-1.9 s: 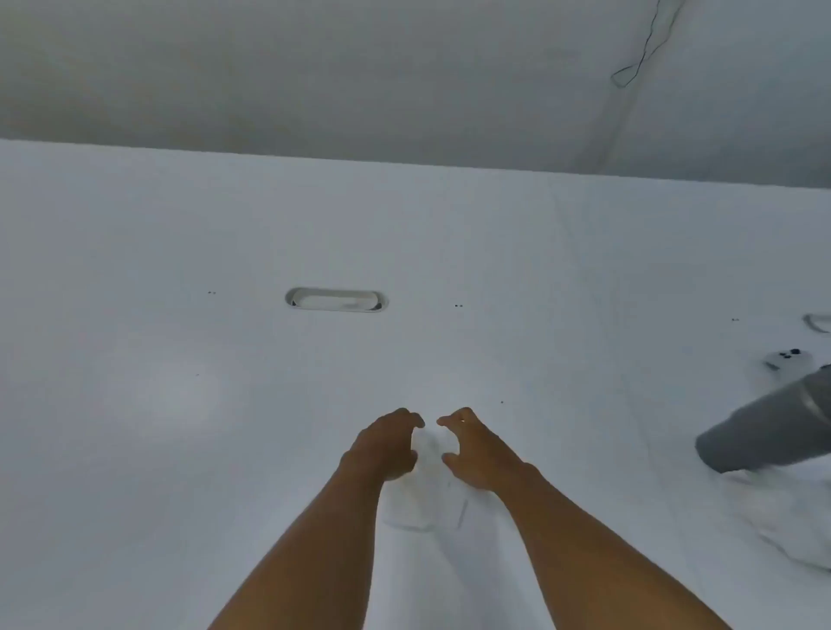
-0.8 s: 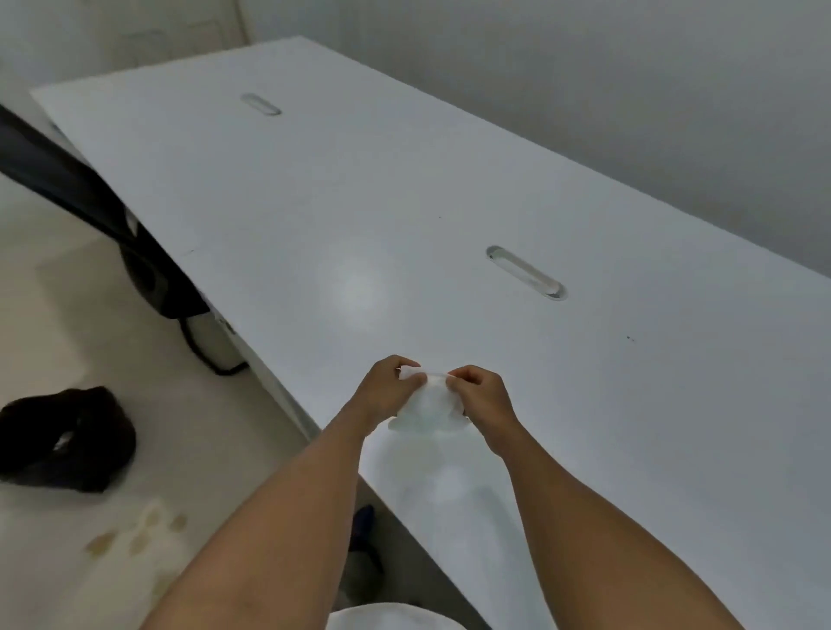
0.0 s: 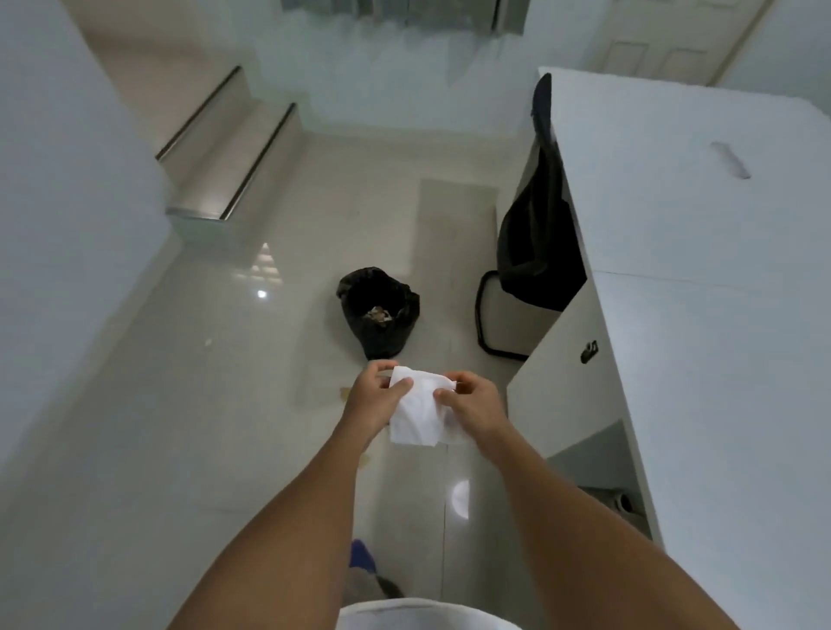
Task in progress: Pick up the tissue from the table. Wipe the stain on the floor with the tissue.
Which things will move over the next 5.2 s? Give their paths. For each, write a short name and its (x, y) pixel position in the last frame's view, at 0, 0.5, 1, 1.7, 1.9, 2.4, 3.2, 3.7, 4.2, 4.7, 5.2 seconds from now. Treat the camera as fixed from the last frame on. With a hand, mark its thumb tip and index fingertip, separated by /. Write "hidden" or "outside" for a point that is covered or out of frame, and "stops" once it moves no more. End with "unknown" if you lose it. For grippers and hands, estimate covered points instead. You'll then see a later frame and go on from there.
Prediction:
white tissue: (419, 408) (365, 401) (351, 452) (354, 457) (349, 443) (346, 463) (359, 440) (386, 435) (383, 424) (373, 407) (377, 411)
left hand: (408, 381)/(400, 367) (356, 395)/(350, 377) (342, 451)/(340, 441) (318, 463)/(313, 450) (317, 463)/(313, 450) (316, 463)/(309, 451) (319, 466)/(310, 454) (334, 445)/(327, 432) stops
right hand: (437, 397)/(437, 387) (374, 395)/(372, 388) (359, 445)/(355, 441) (355, 473)/(354, 449) (337, 457)/(347, 432) (347, 486)/(343, 468) (356, 457)/(358, 435) (383, 453)/(390, 431) (378, 443)/(386, 420) (369, 420)/(375, 401) (372, 425)/(378, 405)

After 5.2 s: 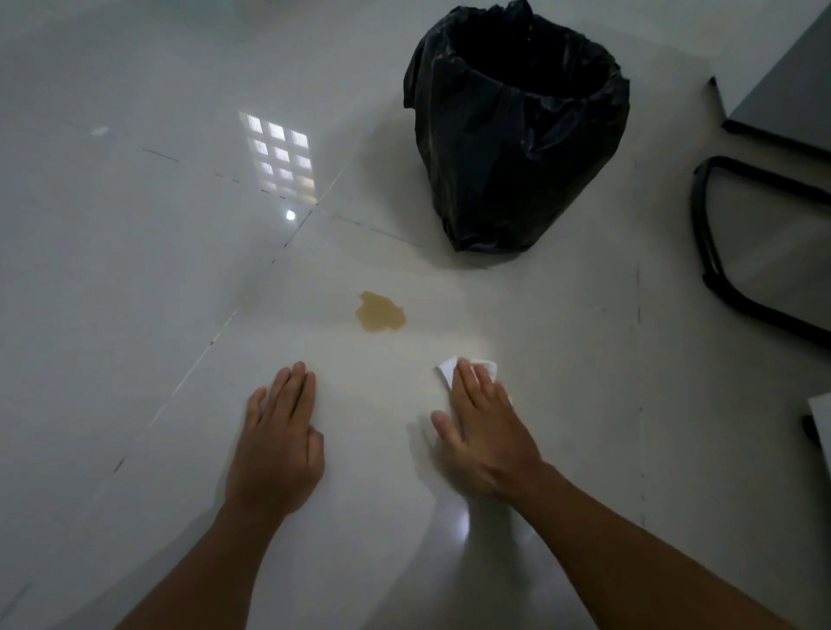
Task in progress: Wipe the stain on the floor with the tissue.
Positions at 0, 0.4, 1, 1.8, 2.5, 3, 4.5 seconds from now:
white tissue: (466, 373) (512, 407) (450, 513) (426, 542) (471, 500) (466, 319) (378, 296)
left hand: (305, 433)/(306, 382) (307, 436)/(307, 386) (306, 436)/(306, 386) (306, 436)/(307, 386) (309, 436)/(307, 386) (321, 384)/(293, 332) (320, 383)/(292, 330)
right hand: (437, 410)/(460, 362) (452, 436)/(503, 397) (411, 587)/(453, 500) outside/(403, 562) (393, 578)/(457, 496) (421, 347)/(459, 309) (344, 349)/(370, 304)

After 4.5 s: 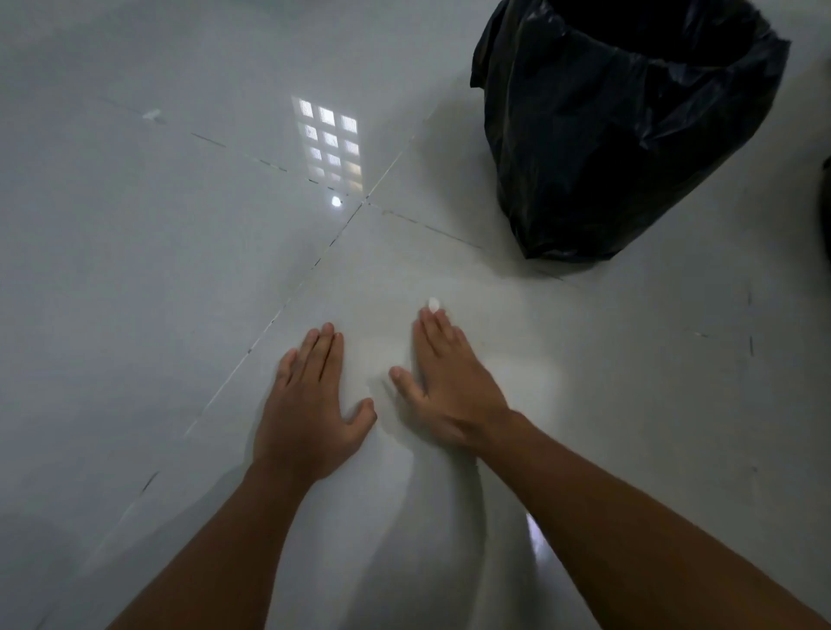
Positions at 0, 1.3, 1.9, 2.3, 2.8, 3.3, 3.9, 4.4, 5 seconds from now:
white tissue: (434, 308) (572, 299) (402, 263) (376, 224) (431, 269) (577, 501) (545, 421) (639, 490) (533, 574)
left hand: (364, 404)/(336, 340) (361, 404)/(336, 342) (363, 411)/(329, 349) (363, 406)/(328, 344) (352, 411)/(328, 349) (355, 413)/(328, 362) (351, 438)/(336, 386) stops
right hand: (393, 368)/(423, 315) (507, 316)/(559, 299) (381, 329)/(399, 274) (337, 273)/(361, 235) (417, 311)/(420, 278) (542, 571)/(536, 509) (537, 484)/(530, 423) (595, 529)/(618, 483) outside/(511, 577)

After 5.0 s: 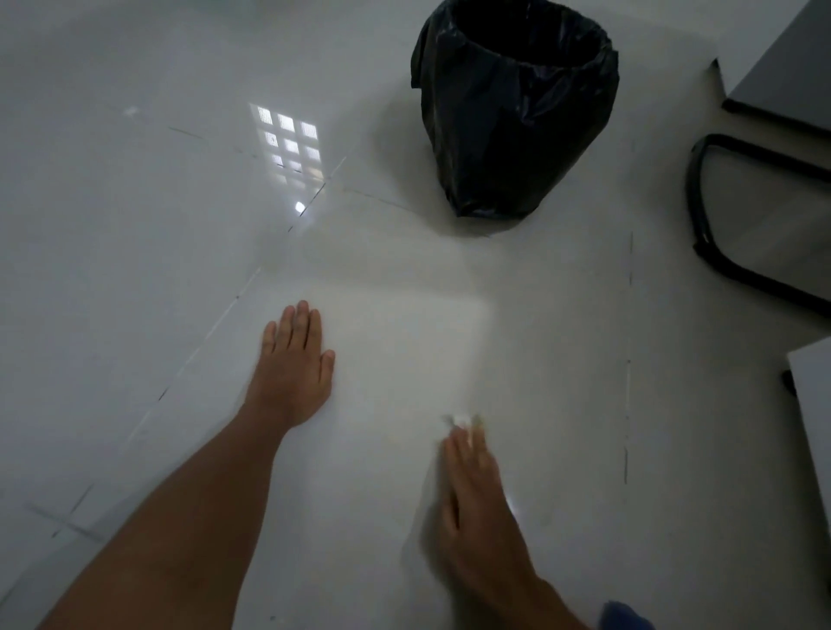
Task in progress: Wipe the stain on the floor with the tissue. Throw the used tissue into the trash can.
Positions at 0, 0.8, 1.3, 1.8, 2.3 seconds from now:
white tissue: (465, 427) (467, 475) (455, 430) (407, 509) (547, 254)
left hand: (327, 354)/(309, 323) (329, 354)/(311, 326) (329, 357)/(312, 326) (331, 354)/(314, 316) (429, 244)/(415, 209)
right hand: (453, 489)/(449, 432) (472, 484)/(471, 479) (456, 467)/(441, 463) (412, 551)/(387, 533) (552, 256)/(540, 247)

